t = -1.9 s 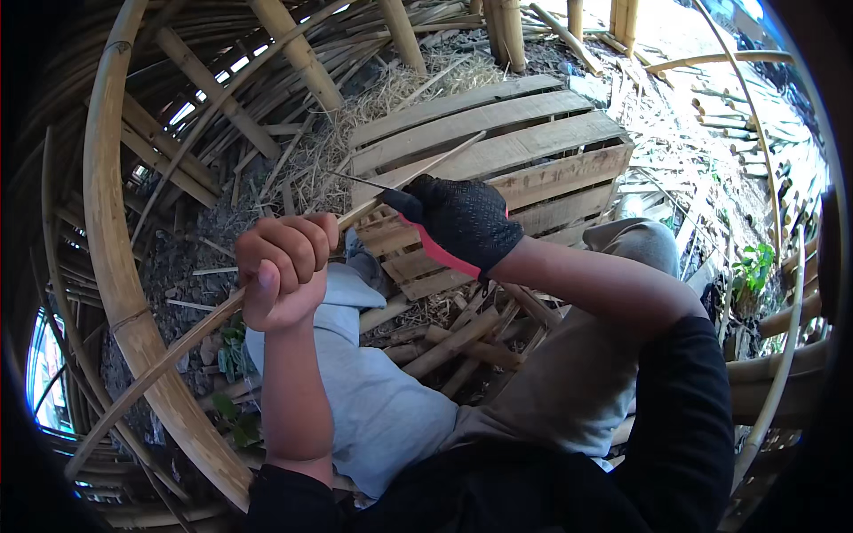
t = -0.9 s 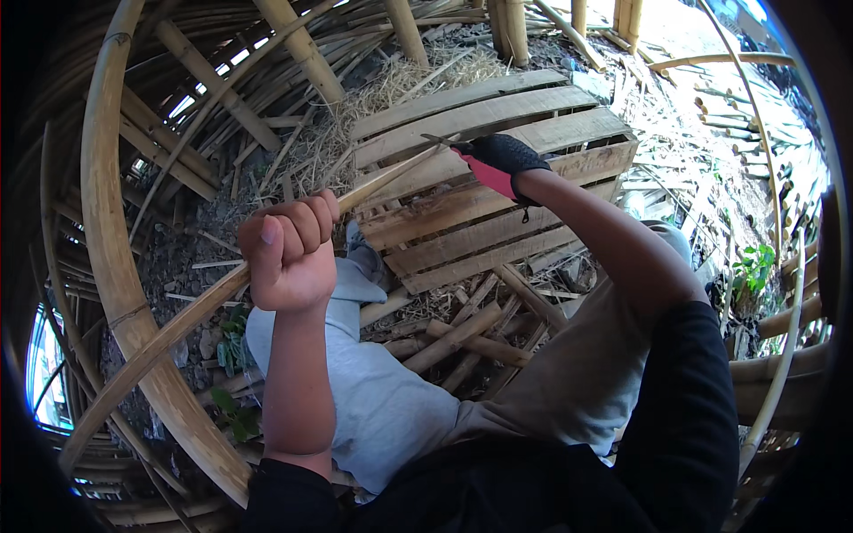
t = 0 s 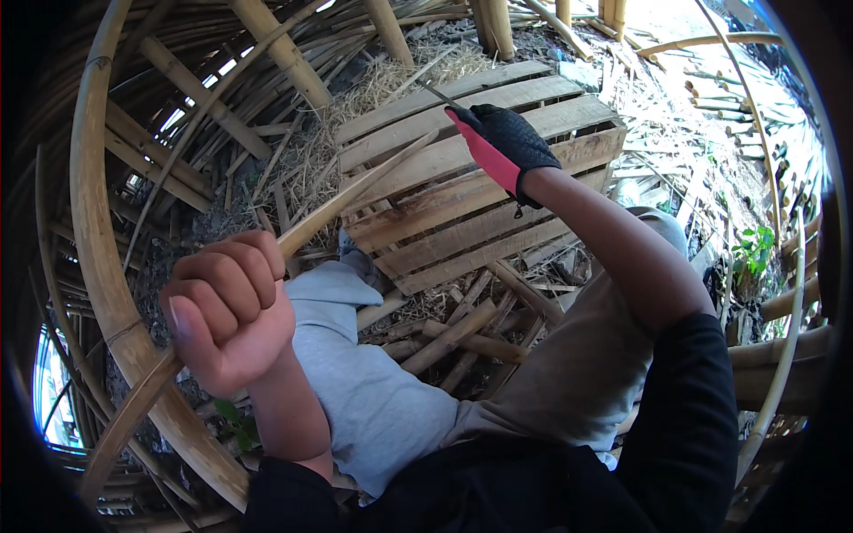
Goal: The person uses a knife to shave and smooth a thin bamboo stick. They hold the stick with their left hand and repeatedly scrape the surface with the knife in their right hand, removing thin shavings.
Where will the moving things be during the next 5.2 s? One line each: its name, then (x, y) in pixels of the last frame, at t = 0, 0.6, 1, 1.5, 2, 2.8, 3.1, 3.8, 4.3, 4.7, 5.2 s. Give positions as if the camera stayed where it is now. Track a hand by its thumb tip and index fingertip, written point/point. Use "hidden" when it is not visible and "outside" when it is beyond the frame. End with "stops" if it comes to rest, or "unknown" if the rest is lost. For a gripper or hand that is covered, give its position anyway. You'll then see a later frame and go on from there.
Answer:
thin flat bamboo stick: (253, 273) (247, 275) (264, 292) (235, 282) (234, 272) (234, 279) (240, 286) (250, 218) (204, 141) (259, 267) (275, 328)
small knife with pink handle: (454, 105) (397, 158) (377, 183) (392, 143) (395, 150) (384, 165) (426, 151) (431, 95) (448, 87) (374, 201) (421, 165)
left hand: (174, 300)/(221, 333) (184, 268)/(228, 309) (219, 350)/(252, 304) (178, 315)/(232, 314) (189, 285)/(229, 299) (213, 314)/(229, 317) (226, 314)/(240, 322) (178, 204)/(211, 271) (50, 177)/(77, 222) (139, 373)/(190, 398) (222, 347)/(261, 370)
right hand: (455, 111)/(474, 134) (390, 180)/(403, 149) (381, 203)/(394, 174) (405, 163)/(403, 153) (403, 170)/(400, 163) (398, 176)/(397, 171) (421, 157)/(447, 170) (444, 109)/(460, 122) (437, 116)/(444, 104) (379, 229)/(388, 182) (385, 207)/(393, 156)

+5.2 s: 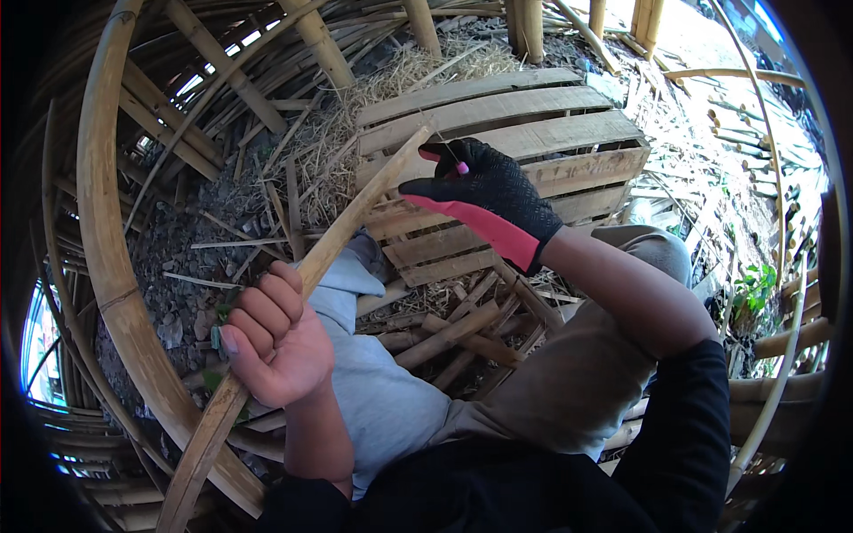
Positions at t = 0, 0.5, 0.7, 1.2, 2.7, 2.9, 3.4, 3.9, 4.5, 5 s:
thin flat bamboo stick: (284, 309) (309, 321) (280, 304) (250, 254) (266, 300) (266, 300) (257, 297) (341, 342) (335, 325) (330, 320)
small knife with pink handle: (453, 157) (395, 181) (401, 148) (414, 130) (410, 148) (415, 148) (410, 146) (395, 230) (445, 157) (427, 175)
left hand: (225, 325)/(264, 352) (368, 269)/(341, 216) (346, 277)/(340, 238) (322, 267)/(328, 349) (469, 484)/(460, 516) (555, 460)/(473, 499) (365, 312)/(338, 272) (331, 396)/(337, 378) (273, 407)/(312, 384) (283, 394)/(305, 381)
right hand: (412, 195)/(424, 144) (398, 202)/(403, 172) (403, 179)/(408, 146) (417, 157)/(426, 130) (417, 171)/(425, 146) (421, 173)/(430, 147) (415, 176)/(421, 152) (406, 258)/(415, 229) (449, 181)/(450, 180) (444, 197)/(442, 189)

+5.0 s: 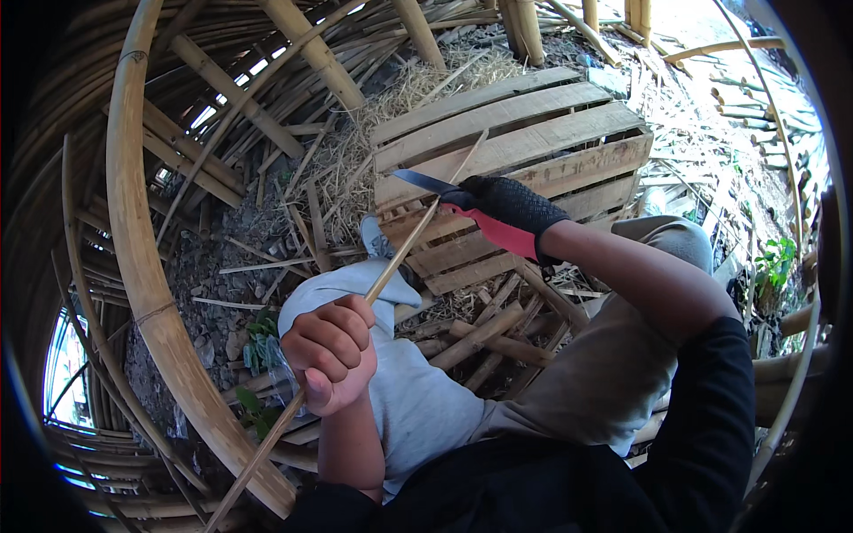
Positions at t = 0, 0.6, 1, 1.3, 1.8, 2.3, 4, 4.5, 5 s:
thin flat bamboo stick: (355, 320) (347, 324) (324, 323) (321, 330) (321, 329) (351, 326) stops
small knife with pink handle: (437, 187) (453, 158) (445, 168) (448, 171) (419, 196) (419, 194) (394, 228) (398, 206) (390, 273)
left hand: (313, 384)/(334, 380) (307, 382)/(326, 377) (270, 381)/(297, 381) (270, 386)/(295, 388) (276, 386)/(299, 391) (308, 394)/(321, 394) (312, 381)/(328, 386) stops
right hand: (455, 205)/(453, 198) (460, 160)/(477, 189) (455, 179)/(471, 203) (461, 179)/(484, 202) (432, 193)/(464, 230) (428, 198)/(451, 232) (406, 224)/(435, 261) (424, 243)/(421, 235) (423, 261)/(412, 251)

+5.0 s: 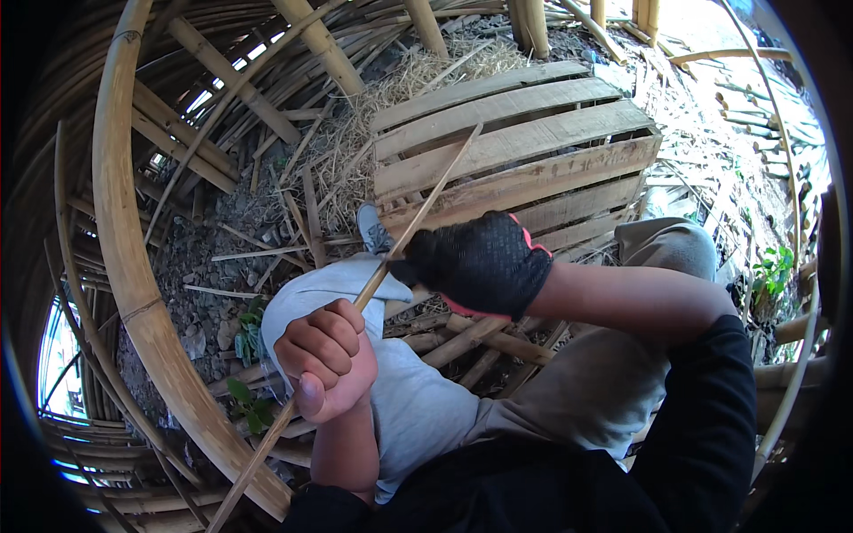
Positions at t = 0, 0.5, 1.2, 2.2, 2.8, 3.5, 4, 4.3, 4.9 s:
thin flat bamboo stick: (348, 322) (333, 319) (359, 327) (329, 315) (334, 315) (368, 318) (366, 327) (357, 324) (317, 335)
small knife with pink handle: (393, 264) (421, 208) (444, 197) (431, 164) (441, 186) (418, 250) (389, 276) (413, 230) (385, 245)
left hand: (315, 381)/(325, 382) (302, 371)/(320, 377) (344, 399)/(343, 393) (284, 372)/(303, 375) (267, 398)/(292, 396) (342, 419)/(343, 407) (332, 434)/(341, 416) (317, 424)/(333, 413) (209, 413)/(262, 430)
right hand: (429, 253)/(417, 241) (429, 241)/(426, 230) (444, 233)/(449, 224) (455, 180)/(449, 172) (470, 206)/(454, 198) (432, 233)/(438, 226) (424, 210)/(430, 196) (414, 212)/(421, 208) (403, 263)/(391, 211)

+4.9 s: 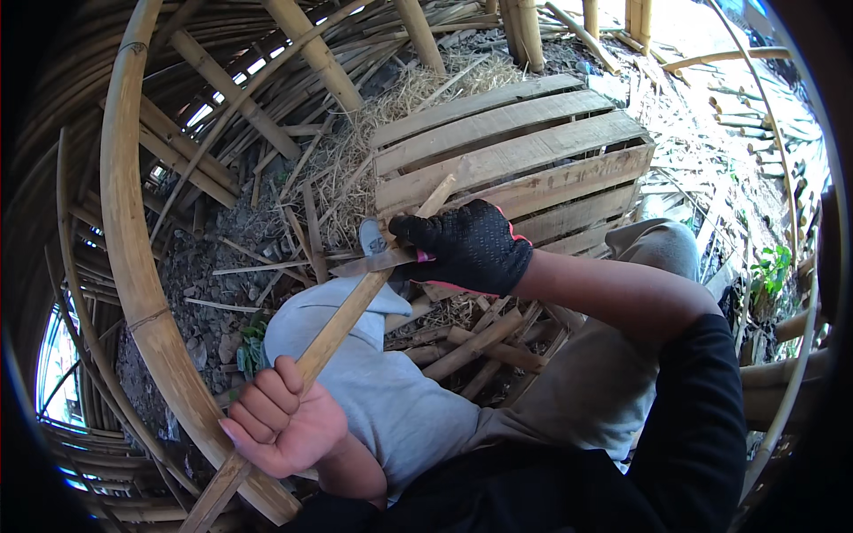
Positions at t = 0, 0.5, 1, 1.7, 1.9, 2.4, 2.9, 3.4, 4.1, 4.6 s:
thin flat bamboo stick: (324, 346) (331, 370) (330, 351) (352, 366) (358, 370) (363, 369) (356, 368) stops
small knife with pink handle: (388, 260) (374, 311) (370, 293) (390, 279) (412, 260) (417, 254) (382, 301) (449, 202) (374, 322) (394, 277)
left hand: (217, 421)/(270, 439) (190, 513)/(252, 517) (200, 463)/(268, 465) (263, 470)/(316, 466) (285, 484)/(327, 471) (292, 484)/(328, 468) (280, 479)/(319, 464) (280, 472)/(318, 462) (284, 475)/(322, 463) (279, 466)/(318, 458)
right hand: (406, 278)/(393, 227) (392, 331)/(395, 276) (392, 309)/(396, 268) (427, 266)/(409, 215) (424, 274)/(404, 231) (421, 246)/(437, 243) (417, 253)/(423, 237) (448, 206)/(474, 224) (412, 327)/(414, 313) (417, 301)/(426, 292)

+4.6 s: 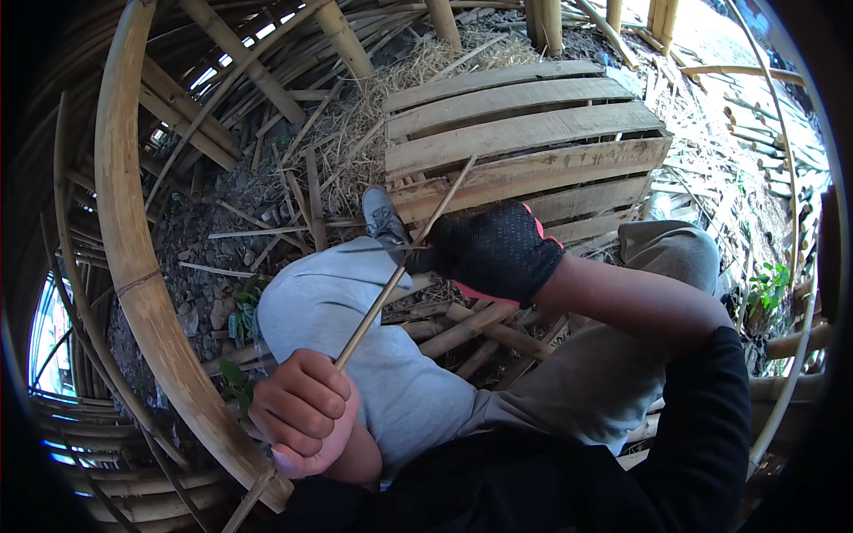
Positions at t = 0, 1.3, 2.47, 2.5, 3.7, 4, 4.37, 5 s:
thin flat bamboo stick: (353, 342) (334, 344) (338, 341) (339, 340) (327, 341) (333, 343) (341, 340) (342, 340)
small knife with pink handle: (400, 248) (440, 210) (443, 193) (428, 216) (471, 143) (441, 179) (454, 160) (441, 167)
left hand: (271, 451)/(312, 440) (253, 432)/(291, 433) (250, 442)/(293, 435) (250, 440)/(293, 435) (244, 423)/(288, 426) (246, 434)/(293, 431) (258, 440)/(301, 435) (256, 439)/(298, 433)
right hand: (424, 275)/(432, 266) (438, 244)/(439, 238) (457, 208)/(452, 206) (451, 223)/(445, 220) (487, 172)/(491, 194) (453, 171)/(472, 216) (465, 161)/(490, 200) (457, 166)/(483, 208)

